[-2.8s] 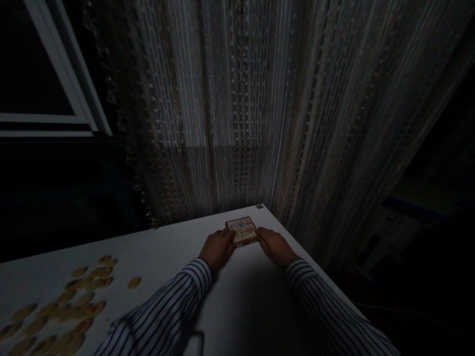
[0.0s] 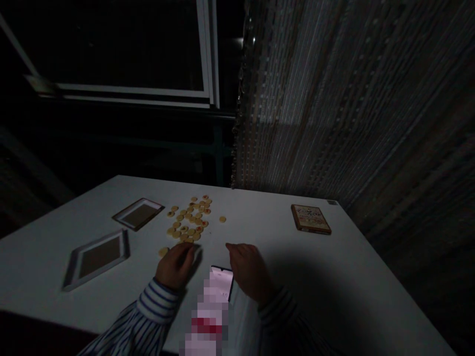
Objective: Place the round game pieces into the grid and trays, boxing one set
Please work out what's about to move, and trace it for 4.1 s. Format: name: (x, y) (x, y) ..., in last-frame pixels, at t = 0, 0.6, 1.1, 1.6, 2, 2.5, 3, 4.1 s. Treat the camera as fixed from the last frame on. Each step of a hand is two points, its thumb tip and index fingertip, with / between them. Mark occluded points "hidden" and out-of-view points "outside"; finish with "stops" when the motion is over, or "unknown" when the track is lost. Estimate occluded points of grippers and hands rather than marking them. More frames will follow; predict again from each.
left hand: (194, 251)/(194, 247) (192, 259)/(196, 254) (180, 263)/(185, 258) (134, 267)/(141, 260) (75, 274)/(81, 267) (58, 276)/(64, 269) (64, 278)/(70, 266) (61, 278)/(66, 267)
right hand: (233, 257)/(225, 246) (234, 258)/(227, 247) (232, 257)/(227, 249) (207, 247)/(204, 243) (163, 246)/(163, 248) (132, 250)/(132, 248) (124, 250)/(128, 256) (124, 250)/(121, 254)

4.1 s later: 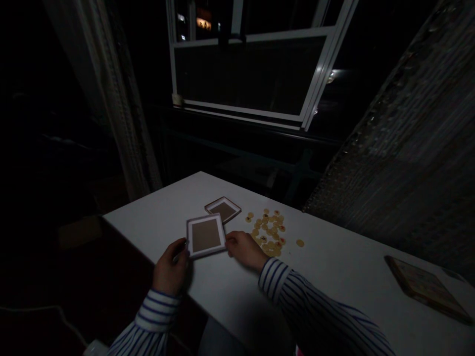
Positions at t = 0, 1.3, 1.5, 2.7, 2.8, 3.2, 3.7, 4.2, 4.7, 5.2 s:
white box tray with brown bottom: (206, 235) (236, 234) (241, 235) (280, 243) (284, 243) (299, 246) (310, 245) (321, 247) (333, 247) (338, 249)
left hand: (188, 249)/(185, 240) (220, 249)/(214, 238) (224, 249)/(218, 237) (267, 253)/(260, 242) (271, 254)/(264, 242) (289, 254)/(280, 242) (300, 254)/(293, 242) (311, 253)/(305, 242) (324, 247)/(319, 238) (328, 252)/(319, 241)
right hand: (229, 243)/(223, 245) (260, 254)/(255, 241) (265, 255)/(261, 243) (310, 270)/(302, 255) (314, 271)/(306, 256) (332, 273)/(322, 260) (344, 278)/(336, 263) (354, 281)/(347, 267) (365, 279)/(359, 267) (372, 278)/(365, 267)

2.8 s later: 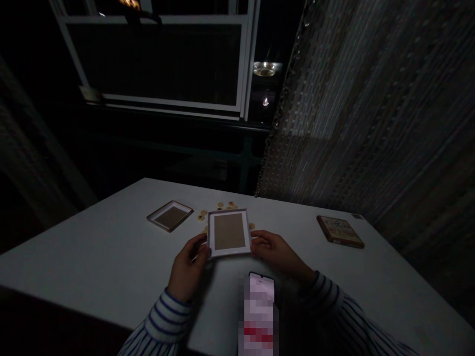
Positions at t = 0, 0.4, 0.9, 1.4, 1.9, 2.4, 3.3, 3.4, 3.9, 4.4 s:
white box tray with brown bottom: (229, 231) (244, 229) (255, 226) (265, 224) (277, 220) (281, 220) (283, 221) (282, 221) (284, 222) (286, 228)
left hand: (210, 246)/(207, 236) (227, 241)/(223, 232) (238, 237)/(234, 228) (249, 233)/(247, 225) (261, 224)/(260, 217) (266, 228)/(262, 219) (273, 234)/(265, 221) (272, 234)/(265, 221) (273, 237)/(266, 222) (265, 280)/(266, 235)
right hand: (252, 249)/(248, 237) (266, 245)/(262, 236) (276, 246)/(273, 235) (286, 246)/(283, 235) (294, 241)/(292, 232) (300, 238)/(296, 231) (302, 237)/(298, 229) (301, 237)/(298, 229) (302, 239)/(299, 230) (307, 241)/(303, 236)

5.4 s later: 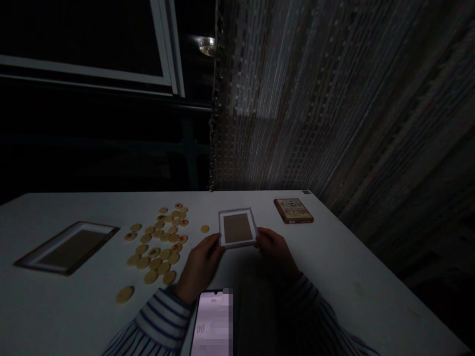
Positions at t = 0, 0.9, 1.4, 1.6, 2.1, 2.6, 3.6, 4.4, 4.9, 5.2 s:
left hand: (222, 247)/(223, 233) (220, 248)/(221, 236) (219, 248)/(223, 239) (218, 250)/(224, 241) (218, 252)/(226, 245) (220, 251)/(228, 246) (209, 242)/(209, 234) (222, 256)/(226, 246) (223, 257)/(228, 248) (224, 257)/(229, 249)
right hand: (258, 235)/(254, 231) (255, 241)/(253, 231) (258, 241)/(254, 232) (257, 241)/(254, 233) (258, 244)/(255, 236) (259, 246)/(255, 246) (259, 246)/(256, 241) (261, 247)/(256, 247) stops

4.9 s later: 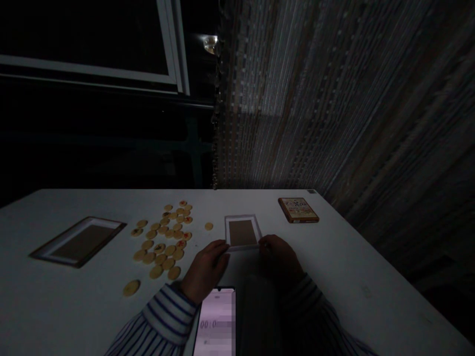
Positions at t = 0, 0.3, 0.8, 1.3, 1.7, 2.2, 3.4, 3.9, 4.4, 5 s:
left hand: (227, 255)/(232, 246) (227, 255)/(232, 247) (227, 254)/(232, 248) (227, 254)/(232, 248) (226, 253)/(231, 246) (207, 239)/(208, 232) (153, 239)/(158, 233) (154, 247)/(164, 242) (157, 247)/(166, 243) (160, 248)/(165, 242)
right hand: (265, 246)/(261, 244) (266, 246)/(261, 244) (265, 245)/(261, 245) (265, 247)/(260, 246) (266, 242)/(262, 237) (269, 238)/(264, 234) (229, 224)/(224, 220) (178, 239)/(172, 238) (181, 243)/(175, 241) (181, 245)/(176, 242)

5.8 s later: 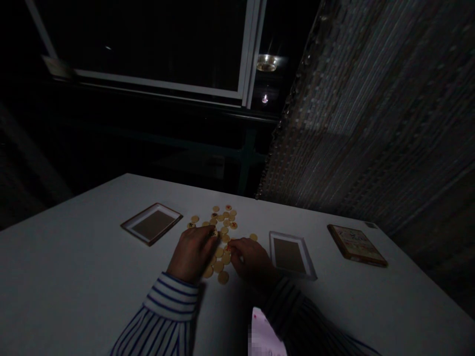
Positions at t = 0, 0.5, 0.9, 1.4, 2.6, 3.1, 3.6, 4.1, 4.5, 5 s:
round wooden game piece with dark character: (215, 233) (218, 234) (227, 238) (238, 244) (282, 241) (287, 254) (293, 259) stops
left hand: (216, 236)/(216, 229) (221, 238)/(219, 227) (229, 243)/(229, 232) (240, 250)/(240, 238) (284, 246)/(284, 235) (289, 254)/(292, 250) (295, 263)/(300, 257) (292, 262)/(292, 256) (292, 260)/(292, 258) (291, 261)/(295, 262)
right hand: (234, 251)/(228, 247) (236, 247)/(229, 242) (248, 237)/(241, 233) (274, 243)/(266, 238) (310, 257)/(300, 250) (303, 253)/(295, 248) (297, 258)/(290, 253) (298, 259)/(291, 255) (296, 261)/(289, 258) (296, 261)/(291, 260)

